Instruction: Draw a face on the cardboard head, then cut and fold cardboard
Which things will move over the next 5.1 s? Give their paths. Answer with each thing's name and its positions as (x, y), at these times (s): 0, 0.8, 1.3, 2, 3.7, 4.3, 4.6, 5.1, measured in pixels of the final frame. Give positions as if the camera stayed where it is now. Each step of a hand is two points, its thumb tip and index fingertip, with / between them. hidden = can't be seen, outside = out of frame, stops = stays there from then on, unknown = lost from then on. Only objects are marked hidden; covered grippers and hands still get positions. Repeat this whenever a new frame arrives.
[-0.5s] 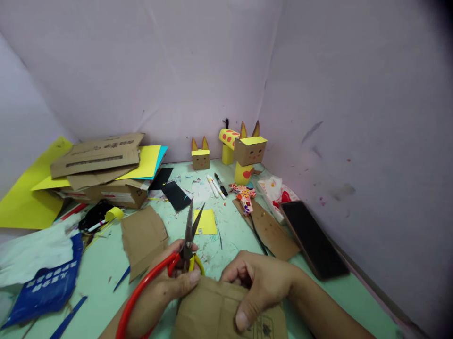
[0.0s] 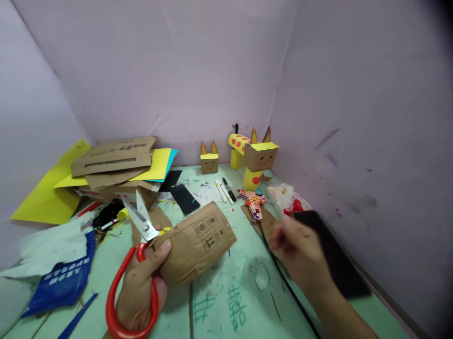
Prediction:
scissors with red and yellow handles: (147, 235) (194, 259) (184, 255) (189, 257) (212, 276) (191, 261) (192, 255) (181, 235)
creased cardboard piece with printed symbols and text: (196, 245) (254, 234) (241, 248) (242, 259) (247, 262) (248, 253) (244, 255) (255, 256)
left hand: (178, 236)/(165, 220) (207, 256)/(204, 247) (206, 270)/(197, 251) (201, 264)/(199, 249) (213, 277)/(214, 299) (196, 255)/(196, 246) (205, 269)/(201, 255) (182, 243)/(179, 228)
right hand: (276, 221)/(270, 239) (258, 226)/(268, 202) (247, 250)/(248, 214) (255, 235)/(248, 213) (261, 239)/(259, 221) (264, 225)/(260, 214) (259, 226)/(256, 217) (261, 265)/(253, 262)

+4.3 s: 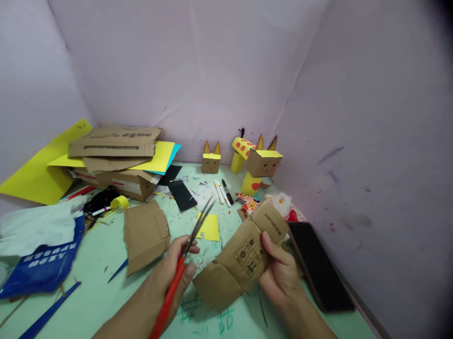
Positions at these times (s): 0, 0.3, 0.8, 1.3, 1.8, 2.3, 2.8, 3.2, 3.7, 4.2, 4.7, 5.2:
scissors with red and yellow handles: (183, 259) (185, 253) (174, 231) (173, 232) stops
creased cardboard piece with printed symbols and text: (243, 257) (239, 258) (254, 260) (228, 305) (227, 281) (225, 275) (225, 287) (227, 298) (223, 296) (228, 293) (231, 274) (235, 277)
left hand: (193, 253)/(191, 244) (200, 268)/(195, 253) (177, 239)/(175, 223) (180, 258)/(187, 242) (200, 321)/(226, 322) (216, 308)/(210, 320) (208, 303)/(202, 313) (201, 276)/(212, 259) (204, 267)/(205, 250) (211, 301)/(208, 256) (209, 293)/(200, 257) (199, 272)/(200, 252)
right hand: (262, 231)/(259, 219) (258, 231)/(254, 222) (260, 270)/(252, 266) (270, 335)/(236, 306) outside/(240, 314) (251, 310)/(245, 299) (238, 264)/(226, 252) outside/(241, 264) (235, 336)/(235, 255) (243, 316)/(246, 249) (257, 269)/(247, 244) (248, 246)/(250, 239)

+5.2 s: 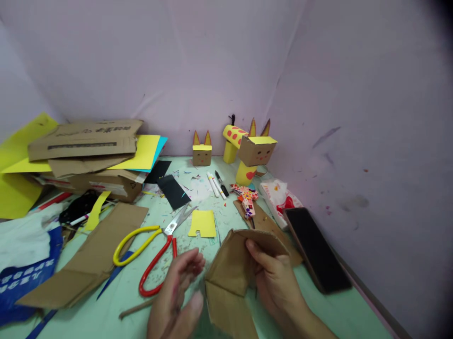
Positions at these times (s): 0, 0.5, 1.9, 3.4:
creased cardboard piece with printed symbols and text: (235, 276) (235, 276) (230, 258) (211, 199)
creased cardboard piece with printed symbols: (92, 257) (92, 257) (92, 257) (102, 246)
left hand: (196, 278)/(196, 253) (199, 276)/(200, 255) (196, 270)/(200, 271) (87, 254)/(84, 249)
right hand: (247, 241)/(248, 233) (246, 238)/(249, 230) (264, 222)/(238, 223) (217, 211)/(217, 203)

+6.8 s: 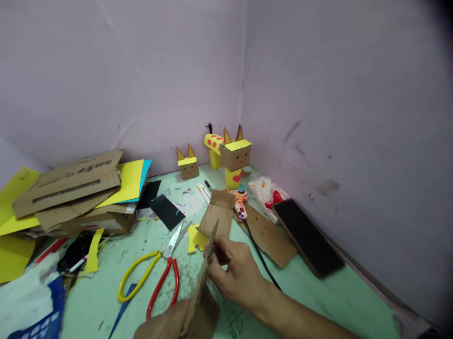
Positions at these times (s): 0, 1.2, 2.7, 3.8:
creased cardboard piece with printed symbols: (202, 287) (181, 295) (176, 309) (139, 300)
right hand: (210, 257)/(206, 261) (200, 275)/(209, 280) (198, 282)/(199, 295) unknown

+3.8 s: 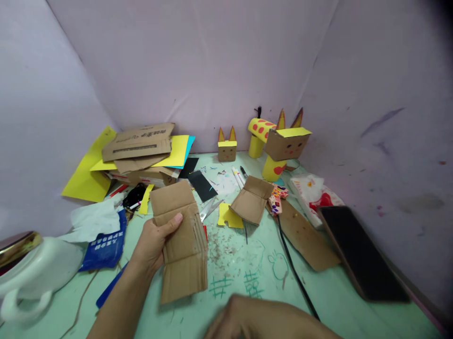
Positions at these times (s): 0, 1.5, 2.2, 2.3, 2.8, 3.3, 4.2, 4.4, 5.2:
scissors with red and yellow handles: (205, 218) (205, 218) (205, 218) (205, 218) (205, 218) (196, 223) (196, 236) (208, 242) (210, 243)
creased cardboard piece with printed symbols: (180, 242) (218, 240) (219, 259) (229, 242) (243, 230) (256, 215) (264, 212) (266, 211) (263, 218)
left hand: (187, 215)/(182, 210) (210, 236)/(204, 242) (230, 242)/(246, 272) (216, 235)/(231, 256) (224, 249)/(225, 251) (175, 240)/(189, 220) (199, 253)/(201, 231) (205, 249)/(212, 228) (200, 256)/(210, 225)

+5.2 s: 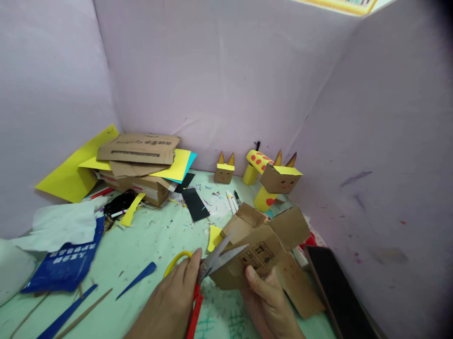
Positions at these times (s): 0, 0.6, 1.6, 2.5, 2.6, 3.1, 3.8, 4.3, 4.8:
scissors with red and yellow handles: (201, 271) (202, 269) hidden (204, 267) (203, 267) (204, 276) (211, 271) (208, 273) (176, 248)
creased cardboard piece with printed symbols: (259, 250) (254, 252) (245, 262) (251, 265) (251, 265) (251, 265) (254, 266) (251, 263) (238, 267)
right hand: (252, 266)/(252, 233) (245, 270)/(240, 238) (268, 264)/(255, 239) (254, 265)/(250, 237) (255, 267)/(251, 235) (254, 265)/(255, 236) (253, 266)/(252, 235) (251, 261)/(252, 235) (249, 251)/(249, 242)

